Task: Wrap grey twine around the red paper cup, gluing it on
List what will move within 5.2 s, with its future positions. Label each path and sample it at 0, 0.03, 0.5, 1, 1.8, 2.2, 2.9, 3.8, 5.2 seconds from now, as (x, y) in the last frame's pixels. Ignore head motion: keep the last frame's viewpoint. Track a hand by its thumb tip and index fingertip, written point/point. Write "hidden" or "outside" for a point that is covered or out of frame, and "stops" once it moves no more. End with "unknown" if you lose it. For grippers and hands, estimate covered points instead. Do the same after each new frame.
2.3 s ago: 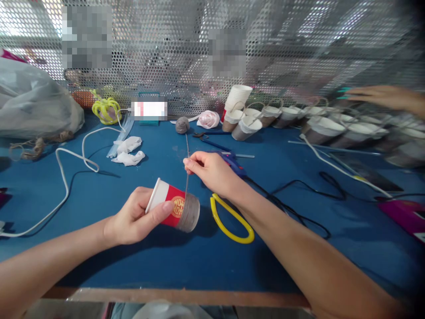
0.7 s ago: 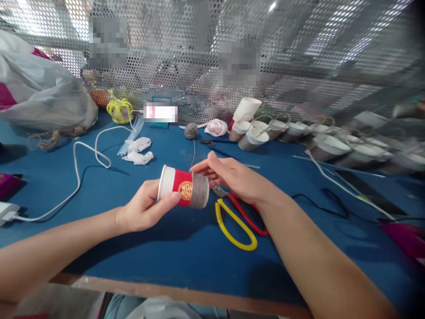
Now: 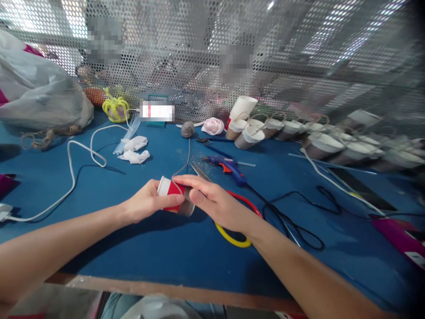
red paper cup: (175, 196) (176, 196) (174, 197) (172, 192) (170, 185) (175, 179) (172, 174) stops
blue hot glue gun: (229, 167) (229, 167) (229, 167) (228, 165) (230, 159) (243, 143) (216, 175) (215, 181) (214, 185)
grey twine: (185, 165) (185, 165) (185, 165) (188, 161) (190, 156) (191, 151) (189, 150) stops
left hand: (185, 198)/(179, 205) (185, 198)/(178, 205) (183, 189)/(175, 200) (180, 184)/(173, 197) (180, 175)/(169, 189) (184, 171)/(173, 185) (177, 166)/(171, 179) stops
right hand: (189, 191)/(173, 181) (191, 189)/(172, 180) (227, 141)/(217, 155) (228, 170)/(229, 167) (228, 162)/(226, 161) (227, 161)/(221, 167) (209, 187)/(215, 192) (210, 189)/(215, 196) (208, 194)/(215, 201)

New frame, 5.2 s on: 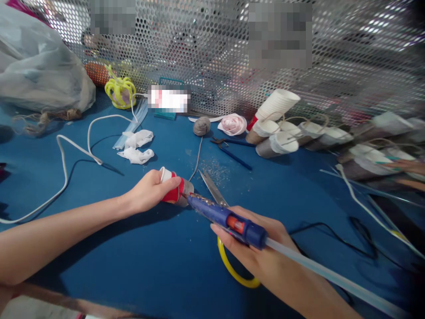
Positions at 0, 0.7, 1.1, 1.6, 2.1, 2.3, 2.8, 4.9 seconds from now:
blue hot glue gun: (228, 221) (230, 217) (231, 215) (232, 219) (235, 213) (235, 208) (234, 202) (234, 211)
left hand: (182, 180)/(173, 195) (182, 181)/(178, 198) (183, 181)/(181, 197) (181, 183)/(177, 200) (179, 188)/(172, 204) (180, 191)/(166, 204) stops
right hand: (217, 224)/(224, 235) (219, 225)/(229, 232) (217, 219)/(230, 230) (222, 218)/(231, 234) (224, 220)/(228, 230) (224, 215)/(227, 226) (226, 208)/(219, 219) (223, 215)/(227, 225)

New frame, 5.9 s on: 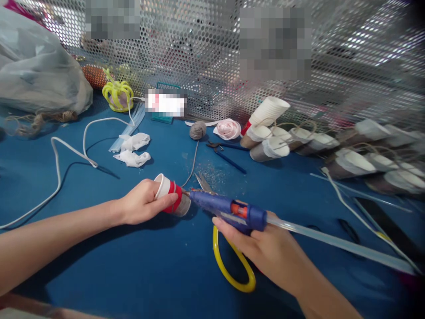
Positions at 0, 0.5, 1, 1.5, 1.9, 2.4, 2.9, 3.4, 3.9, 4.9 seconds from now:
red paper cup: (173, 196) (173, 197) (171, 193) (171, 192) (173, 196) (174, 199) (175, 203) (176, 205) (171, 209) (176, 216)
blue hot glue gun: (230, 210) (229, 205) (224, 221) (227, 220) (240, 199) (243, 173) (247, 188) stops
grey twine: (195, 163) (194, 163) (194, 164) (194, 163) (193, 163) (195, 166) (196, 168) (202, 165) (208, 179) (193, 172)
left hand: (176, 195)/(162, 209) (176, 199)/(161, 211) (177, 185)/(172, 202) (177, 183)/(174, 201) (176, 193)/(160, 208) (173, 202)/(155, 214) (173, 209)/(155, 222) (178, 202)/(160, 215) (179, 193)/(165, 207) (178, 209)/(154, 225)
right hand: (220, 219)/(224, 237) (219, 218)/(214, 229) (214, 230)/(222, 239) (216, 230)/(225, 249) (223, 209)/(246, 239) (235, 175)/(233, 185) (210, 173)/(204, 189) (193, 174)/(191, 182) (202, 172)/(202, 185) (188, 177)/(191, 190)

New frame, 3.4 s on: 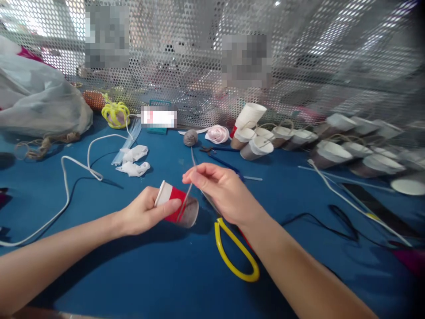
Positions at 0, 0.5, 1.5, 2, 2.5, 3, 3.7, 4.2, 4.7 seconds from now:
red paper cup: (177, 205) (172, 209) (177, 213) (177, 213) (175, 211) (165, 190) (169, 192) (167, 191) (174, 203)
grey twine: (194, 167) (200, 177) (189, 175) (187, 177) (187, 176) (186, 172) (184, 167) (184, 165) (176, 171)
left hand: (178, 201)/(164, 215) (178, 194)/(167, 208) (179, 207)/(159, 224) (176, 211)/(156, 228) (174, 202)/(157, 222) (162, 172)/(162, 180) (166, 182)/(173, 198) (173, 182)/(177, 187) (182, 203)/(170, 213)
right hand: (188, 174)/(187, 182) (195, 172)/(197, 184) (185, 179)/(189, 190) (180, 186)/(186, 197) (178, 187)/(186, 198) (185, 174)/(189, 182) (182, 182)/(192, 194) (184, 198)/(196, 201) (185, 191)/(167, 194)

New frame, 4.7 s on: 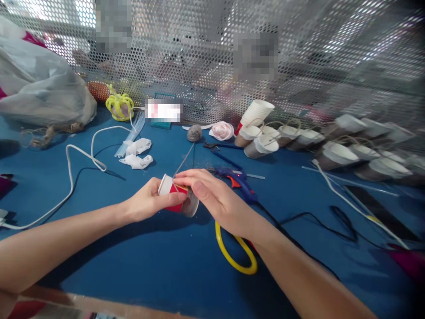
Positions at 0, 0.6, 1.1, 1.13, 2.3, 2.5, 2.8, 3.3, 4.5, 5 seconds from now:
red paper cup: (178, 196) (169, 183) (172, 185) (172, 185) (173, 193) stops
blue hot glue gun: (238, 179) (238, 179) (238, 178) (238, 178) (223, 197) (223, 197) (222, 200) (222, 200) (219, 207) (221, 202)
left hand: (186, 195)/(173, 205) (174, 172)/(178, 177) (175, 178)/(170, 191) (176, 178)/(170, 191) (177, 183)/(175, 198) (177, 183)/(175, 197) (178, 183)/(175, 196) (178, 183)/(173, 195) (177, 182)/(177, 196) (178, 184)/(173, 198)
right hand: (190, 183)/(172, 186) (195, 218)/(197, 227) (236, 173)/(243, 182) (237, 175)/(245, 183) (214, 209)/(226, 222) (215, 212)/(212, 212) (217, 213)/(219, 223) (221, 209)/(227, 225) (215, 217)/(219, 224) (221, 211)/(224, 223)

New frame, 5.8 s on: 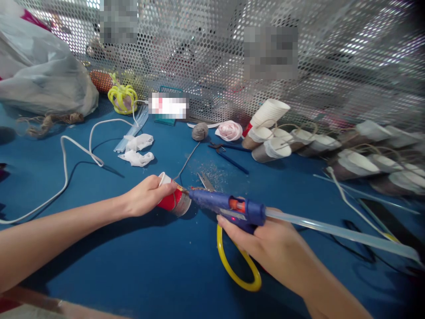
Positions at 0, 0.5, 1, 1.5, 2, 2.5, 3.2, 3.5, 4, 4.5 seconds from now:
blue hot glue gun: (229, 206) (229, 211) (229, 207) (226, 218) (230, 204) (233, 202) (228, 213) (226, 217) (232, 200) (232, 203)
left hand: (178, 185)/(167, 202) (178, 185)/(170, 203) (178, 186)/(172, 203) (177, 185)/(177, 202) (176, 189)/(161, 203) (176, 190)/(165, 207) (177, 186)/(173, 203) (177, 186)/(171, 202) (176, 189)/(162, 205) (177, 191)/(163, 208)
right hand: (241, 222)/(212, 219) (235, 218)/(222, 227) (237, 217)/(218, 222) (223, 228)/(224, 240) (228, 216)/(219, 223) (220, 215)/(248, 242) (229, 228)/(218, 230) (223, 226)/(222, 234) (220, 212)/(246, 236) (222, 214)/(248, 239)

